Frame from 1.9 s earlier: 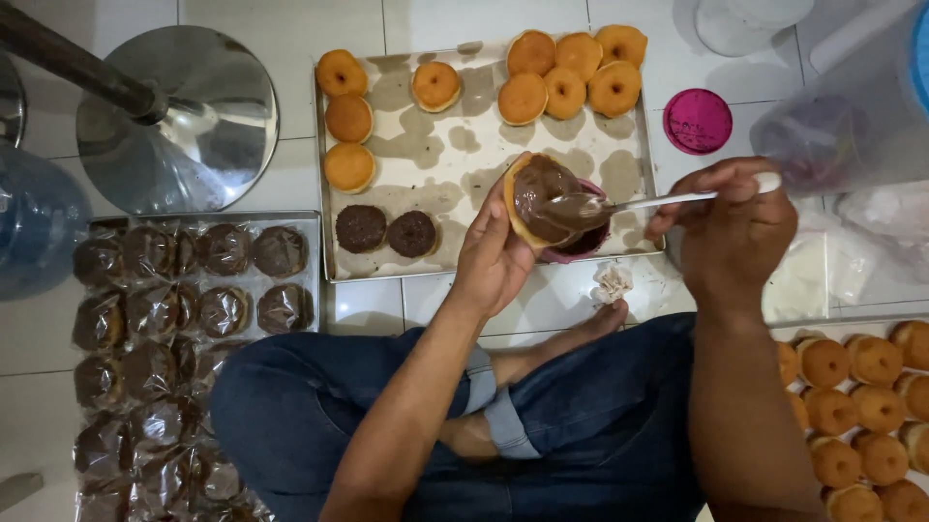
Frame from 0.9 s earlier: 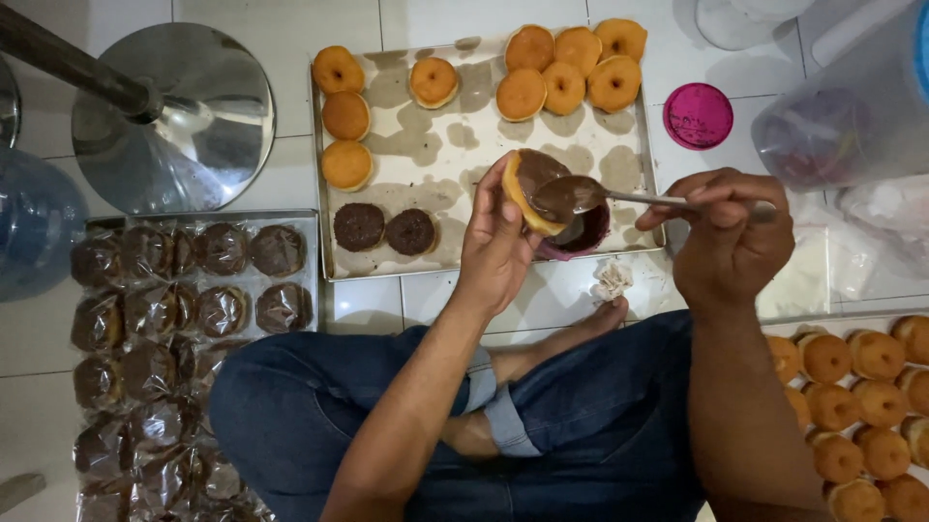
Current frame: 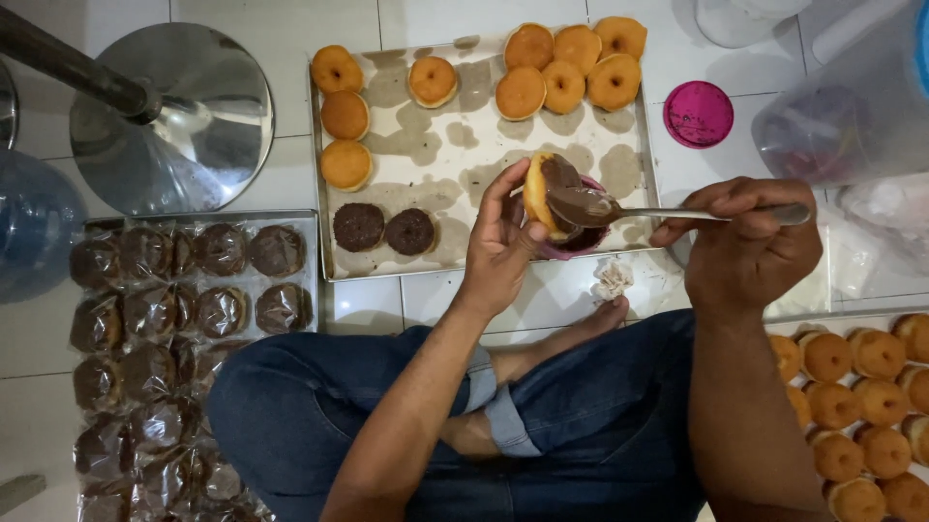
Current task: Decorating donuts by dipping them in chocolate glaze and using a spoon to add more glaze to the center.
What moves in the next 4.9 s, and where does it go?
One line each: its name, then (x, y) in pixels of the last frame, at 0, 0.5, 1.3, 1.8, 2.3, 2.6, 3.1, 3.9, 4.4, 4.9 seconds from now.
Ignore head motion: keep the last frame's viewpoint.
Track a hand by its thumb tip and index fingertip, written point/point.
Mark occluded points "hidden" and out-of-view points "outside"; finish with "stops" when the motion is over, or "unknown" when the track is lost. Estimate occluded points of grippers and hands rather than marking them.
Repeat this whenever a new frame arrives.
chocolate-glazed donut: (550, 194) (535, 182) (525, 179) (501, 190) (499, 222) (514, 224) (529, 203) (566, 214) (562, 210) (559, 208)
metal spoon: (671, 213) (632, 222) (634, 210) (601, 204) (583, 206) (586, 193) (693, 164) (673, 176) (667, 188) (657, 195)
left hand: (544, 227)/(525, 164) (537, 216)/(508, 160) (511, 201)/(490, 153) (448, 184)/(491, 164) (440, 195)/(509, 189) (460, 207)/(512, 176) (498, 226)/(505, 166) (544, 246)/(542, 181) (541, 245)/(535, 177) (539, 246)/(531, 177)
right hand: (762, 217)/(728, 204) (681, 260)/(670, 232) (714, 226)/(689, 210) (601, 199)/(602, 201) (582, 213)/(585, 201) (596, 193)/(588, 186) (764, 128)/(733, 150) (758, 138)/(717, 161) (756, 148)/(713, 172) (748, 152)/(705, 181)

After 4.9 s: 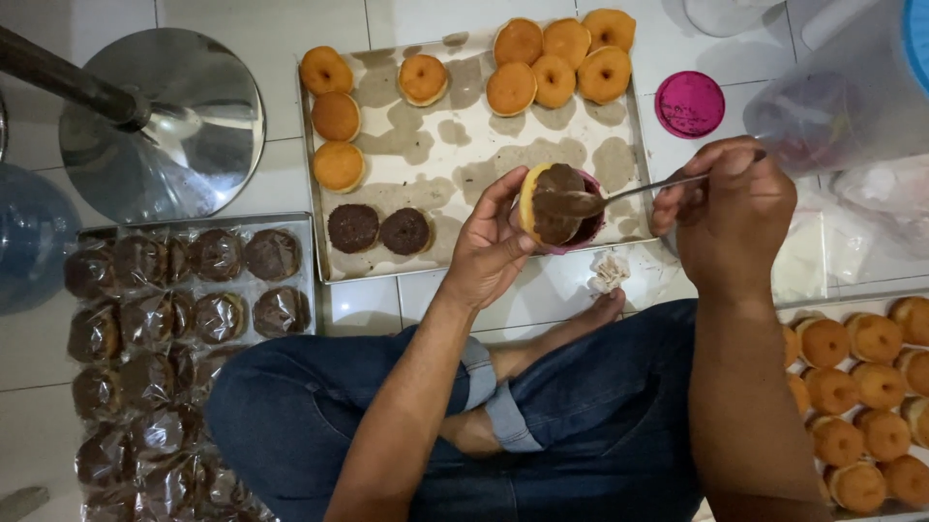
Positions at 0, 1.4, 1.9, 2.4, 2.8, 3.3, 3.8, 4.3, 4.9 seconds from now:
chocolate-glazed donut: (552, 203) (538, 196) (520, 190) (763, 185) (794, 182) (774, 188) (760, 212) (759, 224) (737, 245)
metal spoon: (649, 187) (670, 206) (591, 201) hidden hidden hidden (601, 216) stops
left hand: (533, 242)/(524, 173) (522, 224)/(505, 160) (495, 210)/(490, 151) (751, 194)/(755, 132) (794, 190)/(800, 141) (773, 199)/(795, 152) (755, 223)/(776, 190) (754, 233)/(772, 208) (732, 244)/(756, 215)
right hand: (738, 141)/(696, 172) (746, 178)/(715, 187) (601, 203)/(599, 197) (836, 257)/(825, 250) (787, 259)/(778, 256) (778, 252)/(781, 244) (788, 252)/(786, 246) (782, 253)/(780, 245) (796, 250)/(805, 244)

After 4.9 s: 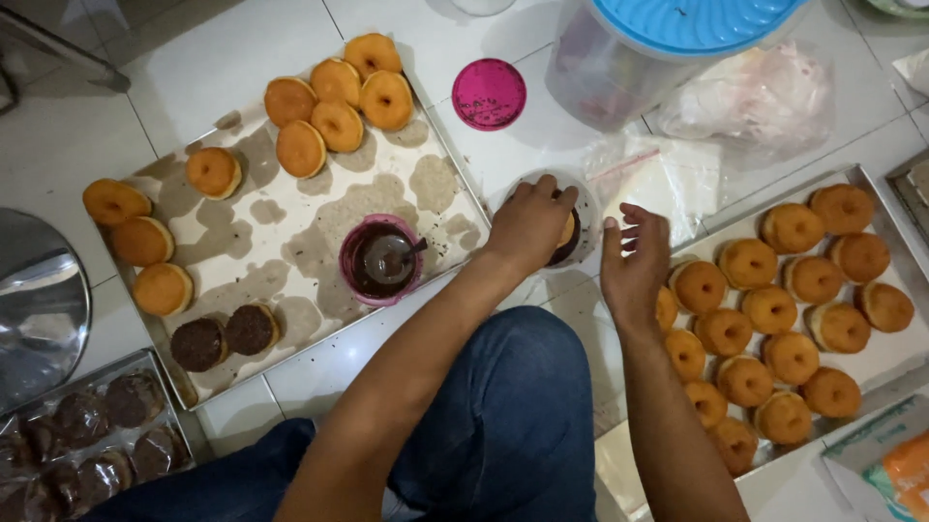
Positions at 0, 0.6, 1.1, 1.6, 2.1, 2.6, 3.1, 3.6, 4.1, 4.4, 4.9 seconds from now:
chocolate-glazed donut: (562, 228) (533, 235) (523, 236) (525, 227) (533, 232) (538, 232) (578, 220) (586, 220) (470, 191) (183, 236) (243, 266)
clear tub of chocolate sprinkles: (556, 229) (556, 229) (547, 225) (547, 229) (544, 228) (546, 231) (545, 231) (542, 231) (514, 259) stops
left hand: (556, 229)/(569, 192) (500, 272)/(500, 247) (507, 252)/(500, 236) (507, 251)/(499, 236) (507, 251)/(498, 234) (510, 251)/(500, 235) (510, 250)/(500, 237) (509, 252)/(500, 237) (432, 335)/(445, 318) (249, 399)/(263, 383) (325, 407)/(326, 410)
right hand: (607, 219)/(616, 209) (539, 240)/(533, 226) (525, 253)/(524, 234) (521, 233)/(530, 219) (548, 247)/(555, 237) (550, 233)/(553, 225) (614, 222)/(585, 207) (623, 220)/(591, 202) (514, 178)/(482, 175) (231, 201)/(211, 209) (266, 240)/(270, 249)

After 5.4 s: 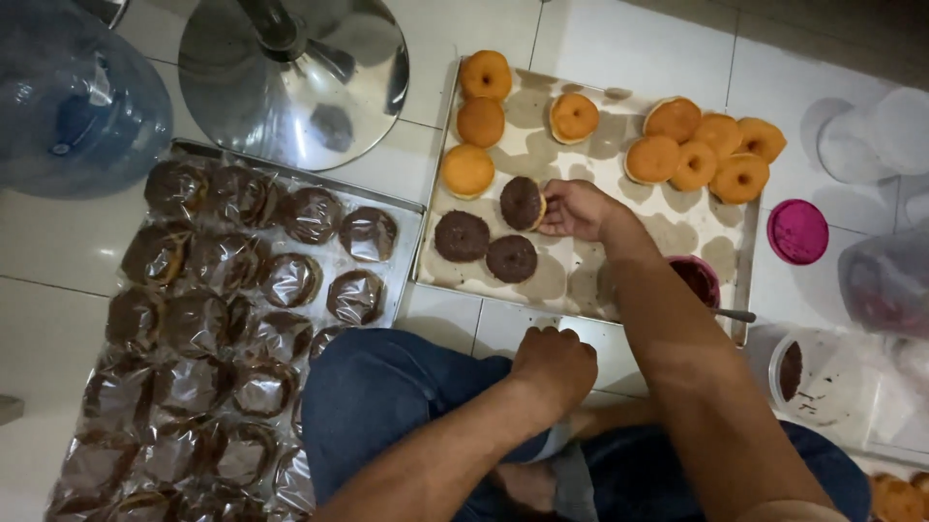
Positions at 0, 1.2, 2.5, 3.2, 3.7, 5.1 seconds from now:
golden ring donut: (572, 117) (572, 117) (572, 117) (572, 117) (572, 117) (647, 204)
clear tub of chocolate sprinkles: (801, 373) (801, 373) (853, 376) (822, 375) (886, 395) (886, 395)
left hand: (566, 362)/(568, 369) (520, 139)/(486, 117) (751, 391)/(756, 381) (754, 396)/(761, 386) (669, 225)/(659, 225) (661, 206)/(630, 176)
right hand: (543, 195)/(533, 202) outside (887, 408)/(884, 394) (860, 410)/(860, 401) (906, 321)/(893, 293) (787, 235)/(784, 204)

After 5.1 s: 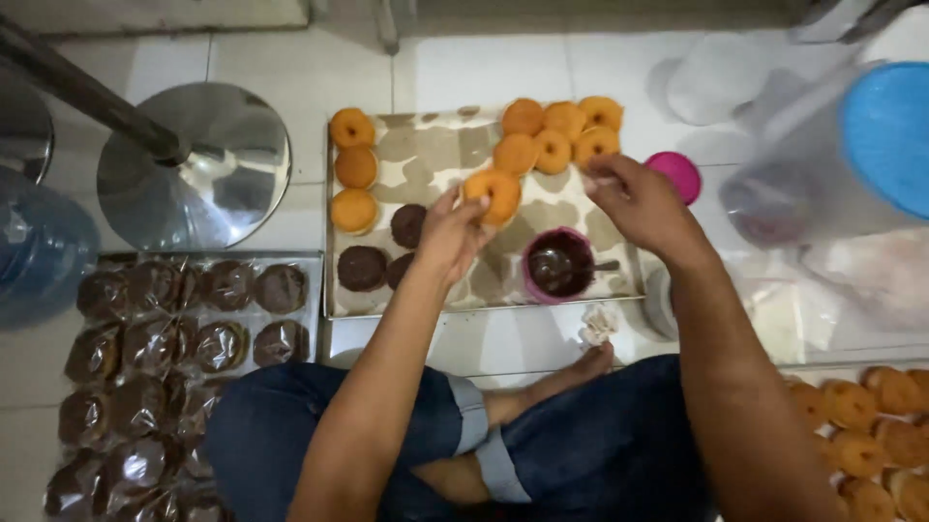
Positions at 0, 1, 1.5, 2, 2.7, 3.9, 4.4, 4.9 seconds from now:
metal spoon: (592, 268) (589, 254) (584, 258) (590, 252) (593, 248) (592, 251) (639, 254) (659, 252)
golden ring donut: (491, 196) (483, 264) (436, 292) (474, 275) (507, 263) (501, 255) (522, 256) (534, 262)
left hand: (493, 194)/(475, 177) (445, 231)/(480, 240) (425, 239)/(459, 266) (450, 234)/(482, 253) (480, 243)/(491, 241) (472, 243)/(484, 221) (496, 257)/(504, 222) (505, 253)/(520, 226)
right hand: (592, 188)/(587, 163) (593, 247)/(584, 243) (587, 249)/(580, 247) (597, 245)/(589, 243) (606, 242)/(595, 240) (622, 236)/(612, 241) (684, 237)/(665, 244) (718, 238)/(699, 249)

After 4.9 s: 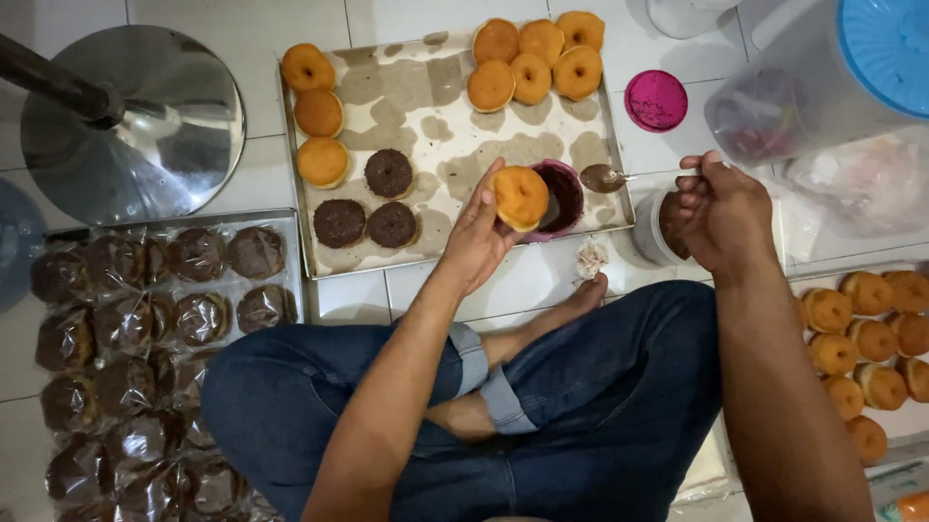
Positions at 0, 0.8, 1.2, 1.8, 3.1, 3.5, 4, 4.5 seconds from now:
metal spoon: (646, 174) (610, 170) (622, 175) (631, 204) (624, 203) (634, 199) (613, 233) (636, 202)
golden ring donut: (518, 197) (535, 210) (538, 209) (535, 205) stops
left hand: (487, 190)/(500, 161) (494, 192)/(526, 162) (496, 193)/(530, 166) (491, 189)/(533, 163) (483, 185)/(531, 157) (488, 192)/(524, 156) (477, 186)/(511, 148) (482, 187)/(523, 152)
right hand: (706, 152)/(687, 166) (675, 154)/(651, 163) (690, 171)/(666, 176) (694, 238)/(674, 227) (701, 224)/(683, 216) (703, 196)/(682, 203) (667, 228)/(654, 228) (698, 201)/(683, 207)

